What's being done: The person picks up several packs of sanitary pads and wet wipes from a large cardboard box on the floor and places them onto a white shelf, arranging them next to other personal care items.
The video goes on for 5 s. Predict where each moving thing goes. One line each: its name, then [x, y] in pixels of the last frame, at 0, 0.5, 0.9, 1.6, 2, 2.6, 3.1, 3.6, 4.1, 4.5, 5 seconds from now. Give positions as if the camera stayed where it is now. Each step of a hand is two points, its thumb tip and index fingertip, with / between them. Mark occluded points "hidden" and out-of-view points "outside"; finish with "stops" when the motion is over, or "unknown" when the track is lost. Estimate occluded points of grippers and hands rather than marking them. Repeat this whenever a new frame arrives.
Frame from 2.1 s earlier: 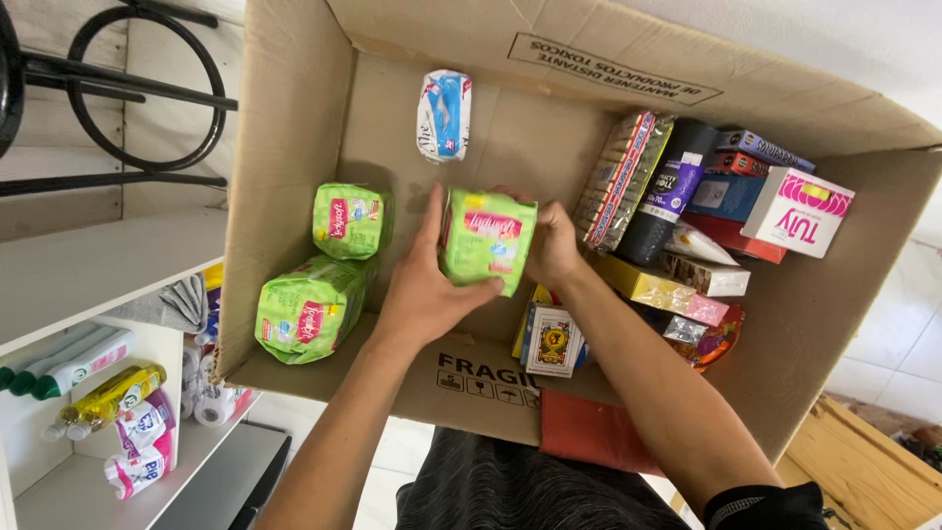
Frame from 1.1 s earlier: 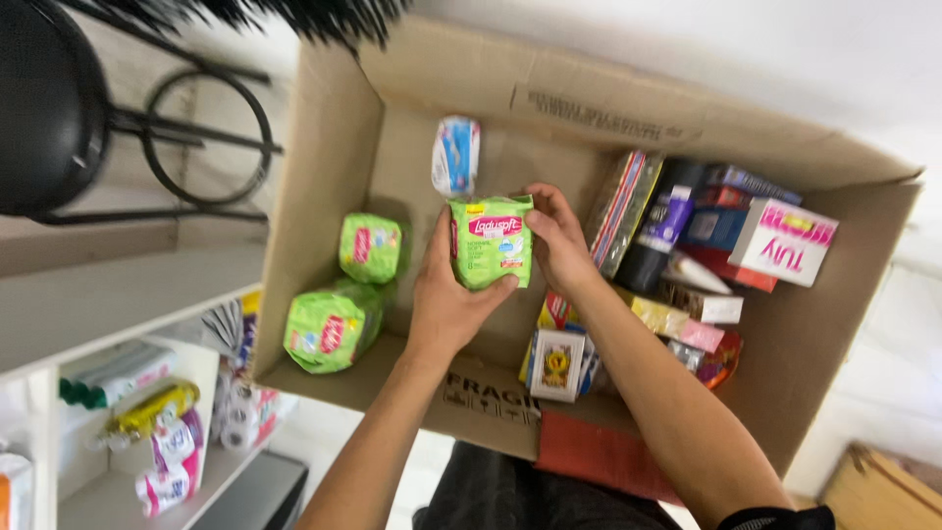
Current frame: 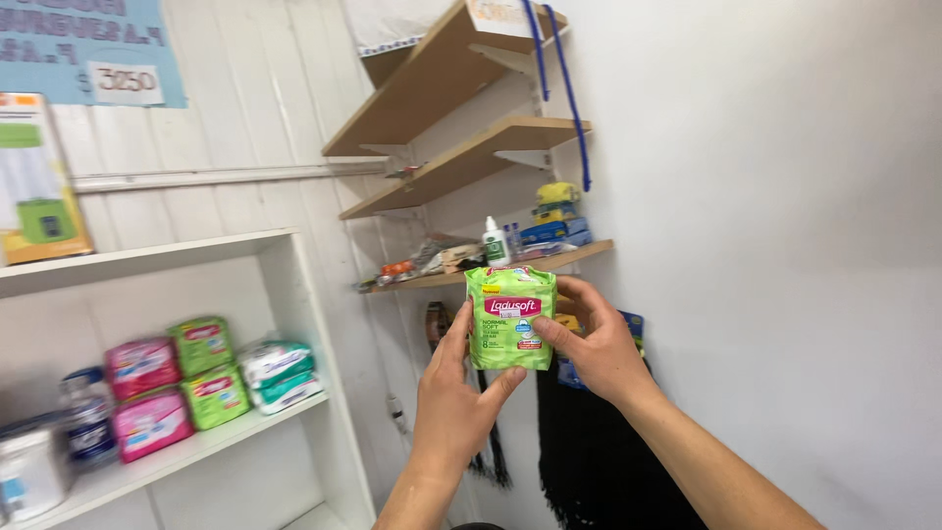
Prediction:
green Ladysoft pad pack with yellow corner: [511, 318] [276, 412] [161, 450] [146, 444] [145, 443] [164, 439] stops
green Ladysoft pad pack with black stripe: outside outside outside outside outside outside outside outside outside outside [655, 456]
left hand: [521, 370]/[466, 302] [286, 467]/[233, 399] [166, 500]/[112, 447] [135, 482]/[100, 448] [133, 480]/[93, 449] outside outside outside outside outside [658, 489]/[625, 447]
right hand: [536, 321]/[543, 283] [305, 400]/[321, 367] [183, 440]/[204, 405] [162, 435]/[173, 410] [163, 436]/[175, 405] [401, 497]/[402, 486] outside outside outside outside [676, 475]/[690, 462]

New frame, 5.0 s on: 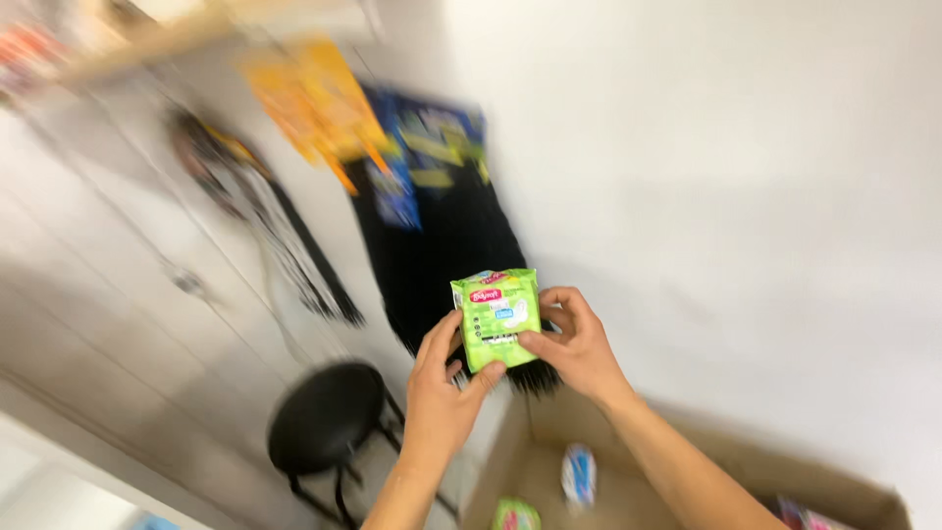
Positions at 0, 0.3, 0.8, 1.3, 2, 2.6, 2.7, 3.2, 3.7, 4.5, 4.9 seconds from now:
green Ladysoft pad pack with black stripe: [497, 318] [367, 288] outside outside outside outside stops
green Ladysoft pad pack with large logo: [517, 517] [517, 517] [517, 517] [517, 517] [517, 517] [517, 517] [517, 517] [517, 517] [517, 517] [550, 528] [555, 527]
left hand: [499, 365]/[461, 313] [371, 369]/[299, 264] outside outside outside outside outside outside outside outside/[518, 510] outside/[523, 521]
right hand: [522, 337]/[540, 312] [415, 317]/[449, 262] outside outside outside outside outside [449, 491]/[450, 479] outside/[542, 506] outside/[569, 525] outside/[573, 517]

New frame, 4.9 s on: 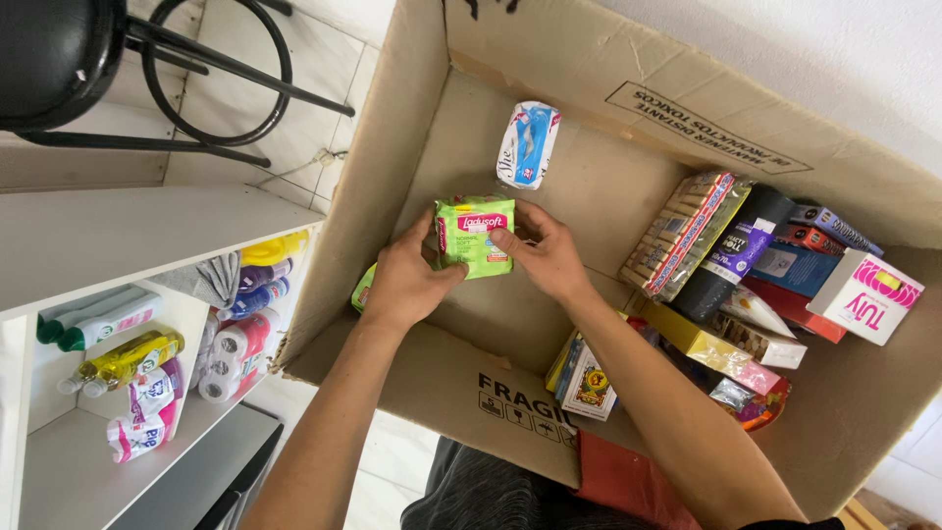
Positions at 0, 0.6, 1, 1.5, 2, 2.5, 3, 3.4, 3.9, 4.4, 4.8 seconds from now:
green Ladysoft pad pack with large logo: [475, 237] [408, 110] hidden hidden hidden hidden hidden hidden hidden hidden hidden
green Ladysoft pad pack with black stripe: [364, 289] [364, 289] [364, 289] [364, 289] [364, 289] [364, 289] [364, 289] [364, 289] [364, 289] [364, 289] [431, 268]
left hand: [459, 273]/[428, 214] [379, 235]/[277, 97] unknown
right hand: [491, 234]/[501, 200] [451, 130]/outside unknown

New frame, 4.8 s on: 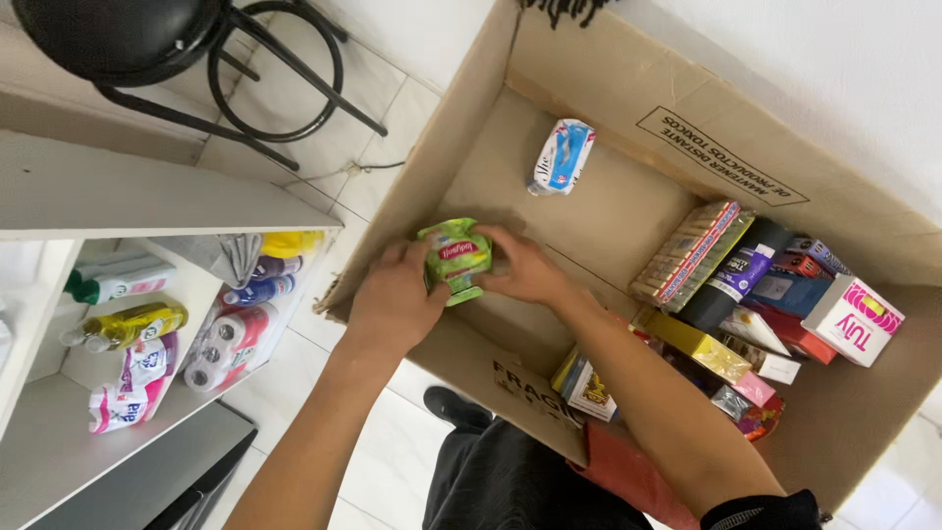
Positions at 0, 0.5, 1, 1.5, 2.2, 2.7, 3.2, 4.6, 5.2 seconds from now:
green Ladysoft pad pack with black stripe: [456, 261] [517, 248] [531, 191] hidden hidden hidden hidden hidden hidden
left hand: [446, 287]/[425, 244] [500, 282]/[469, 243] [510, 236]/[473, 183] unknown
right hand: [477, 281]/[470, 227] [520, 257]/[540, 219] [542, 204]/[582, 145] unknown

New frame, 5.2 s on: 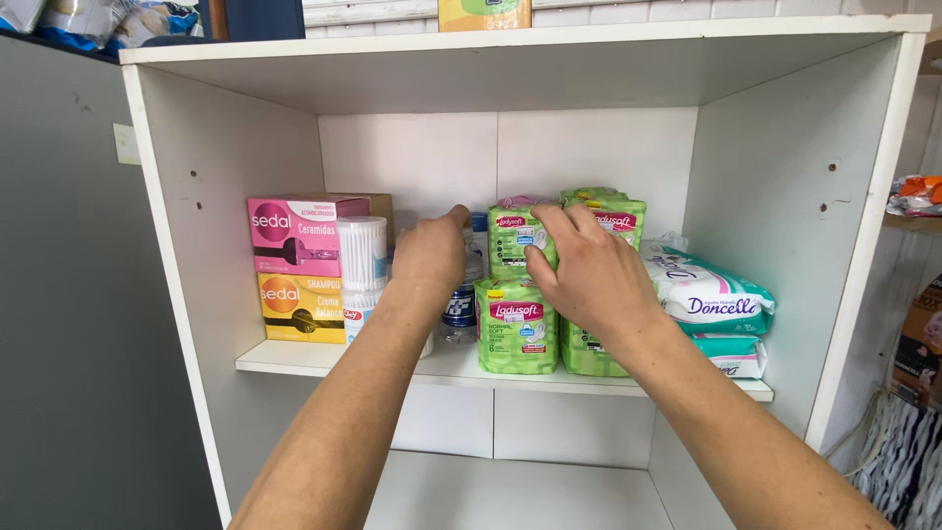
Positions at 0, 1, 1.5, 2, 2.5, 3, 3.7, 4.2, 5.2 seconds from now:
left hand: [452, 246]/[461, 225] [438, 272]/[449, 228] [409, 396]/[426, 358] [425, 401]/[427, 384] [451, 405]/[455, 381] [458, 402]/[458, 381] [459, 401]/[454, 379] [453, 403]/[450, 381] [449, 414]/[451, 386]
right hand: [532, 249]/[535, 218] [476, 183]/[468, 187] [476, 230]/[464, 208] [469, 227]/[474, 232] [458, 219]/[460, 214] [461, 228]/[466, 226] [456, 224]/[464, 220] [453, 225]/[460, 224] [452, 118]/[444, 119]

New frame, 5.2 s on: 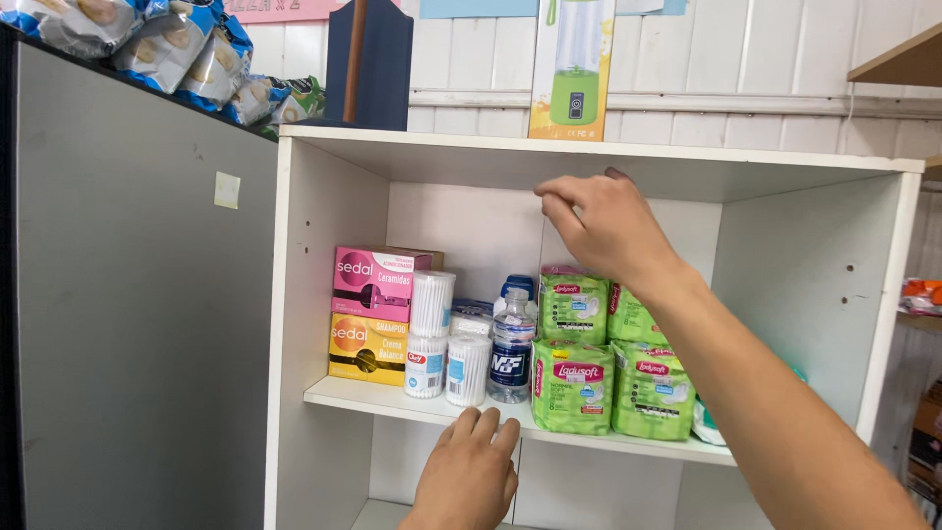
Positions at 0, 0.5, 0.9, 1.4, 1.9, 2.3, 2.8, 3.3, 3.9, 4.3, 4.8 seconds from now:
blue and white She liner pack: hidden hidden hidden hidden hidden hidden hidden hidden outside [837, 470] [700, 339]

